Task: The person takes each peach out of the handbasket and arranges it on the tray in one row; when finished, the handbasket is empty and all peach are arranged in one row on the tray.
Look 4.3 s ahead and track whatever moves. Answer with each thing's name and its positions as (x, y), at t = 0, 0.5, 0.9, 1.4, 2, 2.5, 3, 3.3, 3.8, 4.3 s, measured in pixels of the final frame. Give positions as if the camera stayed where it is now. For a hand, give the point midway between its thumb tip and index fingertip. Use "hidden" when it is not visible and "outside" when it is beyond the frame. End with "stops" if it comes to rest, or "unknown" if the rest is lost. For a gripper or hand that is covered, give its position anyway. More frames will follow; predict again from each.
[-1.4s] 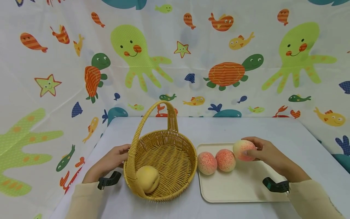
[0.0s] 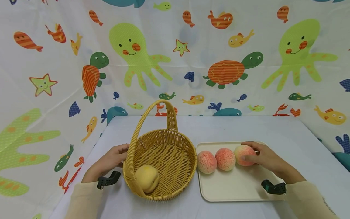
right hand: (239, 151) (239, 152) (239, 152) (240, 152) (240, 153) (239, 151) (238, 150) (239, 150) (227, 135) (173, 139)

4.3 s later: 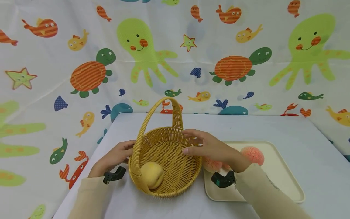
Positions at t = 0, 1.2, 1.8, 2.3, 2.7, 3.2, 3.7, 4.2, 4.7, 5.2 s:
yellow peach with red blush: (151, 175) (151, 175) (151, 175) (151, 175) (152, 176) (153, 176) (159, 167) (176, 159) (193, 152) (220, 148)
right hand: (179, 140) (142, 161) (140, 168) (142, 171) (143, 172) (144, 173) (150, 164) (167, 153) (186, 146) (215, 143)

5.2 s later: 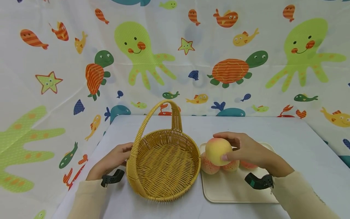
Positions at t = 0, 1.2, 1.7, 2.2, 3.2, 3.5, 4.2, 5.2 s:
yellow peach with red blush: (219, 151) (265, 147) (272, 149) (272, 153) (271, 155) stops
right hand: (214, 147) (264, 143) (270, 144) (270, 149) (268, 152) (268, 152) (267, 152) (270, 147)

